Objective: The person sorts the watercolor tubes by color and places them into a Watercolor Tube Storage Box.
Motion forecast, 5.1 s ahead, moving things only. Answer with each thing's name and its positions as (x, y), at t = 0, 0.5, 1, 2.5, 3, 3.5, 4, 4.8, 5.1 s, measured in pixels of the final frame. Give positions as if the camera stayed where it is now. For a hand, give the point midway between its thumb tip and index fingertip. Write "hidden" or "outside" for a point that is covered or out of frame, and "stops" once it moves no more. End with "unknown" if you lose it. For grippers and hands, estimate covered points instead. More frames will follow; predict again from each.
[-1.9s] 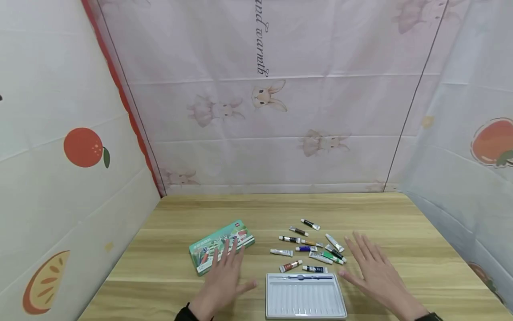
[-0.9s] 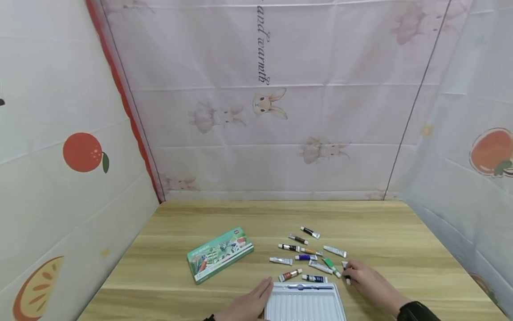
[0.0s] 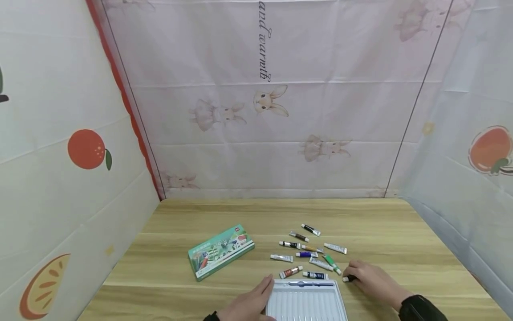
black watercolor tube: (350, 278) (348, 279) (337, 286) (333, 303) stops
right hand: (343, 278) (341, 279) (329, 286) (325, 320) (326, 313) (326, 313) (312, 246) (305, 228) (305, 228)

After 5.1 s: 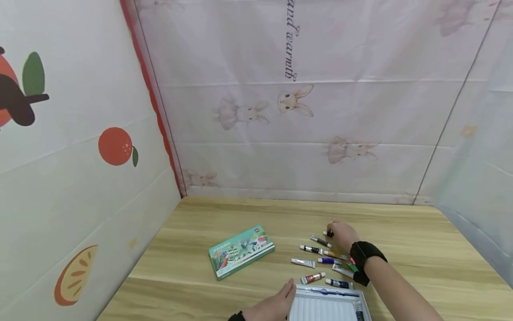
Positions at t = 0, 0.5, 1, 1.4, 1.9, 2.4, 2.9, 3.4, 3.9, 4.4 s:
black watercolor tube: (330, 234) (335, 242) (342, 261) (345, 279) (349, 296) (352, 314) (355, 320) stops
right hand: (327, 233) (330, 243) (336, 261) (339, 278) (342, 296) (345, 312) (347, 319) outside outside (318, 263)

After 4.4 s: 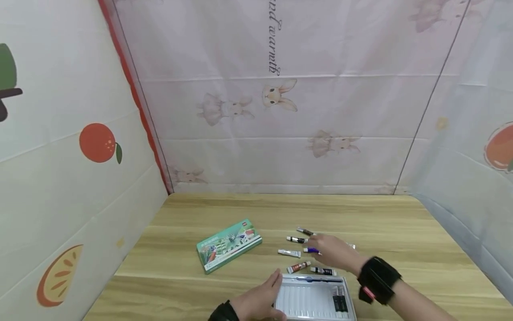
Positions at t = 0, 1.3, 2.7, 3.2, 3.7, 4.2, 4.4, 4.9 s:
black watercolor tube: (297, 239) (294, 236) (316, 273) (321, 285) (328, 303) (332, 307) (332, 307) (331, 303)
right hand: (303, 253) (289, 235) (308, 272) (315, 284) (322, 299) (325, 308) stops

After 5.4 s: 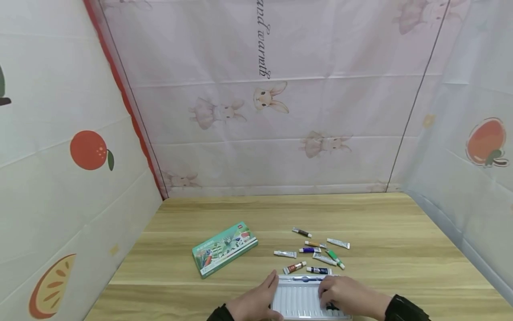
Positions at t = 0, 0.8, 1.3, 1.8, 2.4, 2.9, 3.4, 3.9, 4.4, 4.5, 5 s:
white watercolor tube: (338, 243) (333, 240) (332, 240) (326, 245) (322, 256) (321, 269) (319, 287) (320, 305) stops
right hand: (319, 304) (328, 239) (328, 240) (323, 244) (318, 259) (316, 269) (314, 290) (315, 308) stops

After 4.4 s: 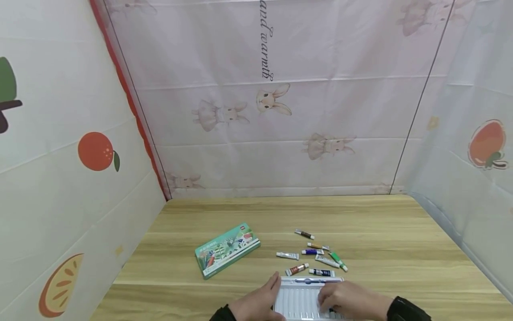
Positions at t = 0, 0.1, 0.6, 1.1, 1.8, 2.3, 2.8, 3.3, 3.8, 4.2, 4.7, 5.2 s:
white watercolor tube: (288, 255) (288, 255) (288, 255) (288, 255) (284, 255) (284, 255) (286, 253) (296, 265) (306, 278) (309, 284) (313, 298) (317, 306)
right hand: (318, 310) (318, 310) (317, 312) (302, 277) (282, 254) (279, 252) (281, 254) (292, 266) (300, 278) (305, 286) (308, 299) (313, 312)

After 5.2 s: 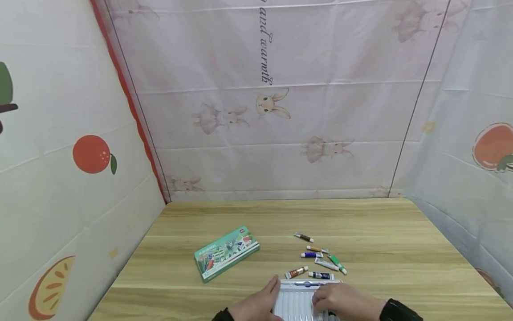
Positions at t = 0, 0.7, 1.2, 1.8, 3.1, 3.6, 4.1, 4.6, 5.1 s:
white watercolor tube: (326, 264) (326, 264) (326, 264) (325, 265) (325, 263) (324, 268) (314, 282) (311, 303) (312, 306)
right hand: (313, 314) (310, 313) (324, 267) (320, 266) (319, 264) (318, 270) (310, 284) (307, 305) (308, 313)

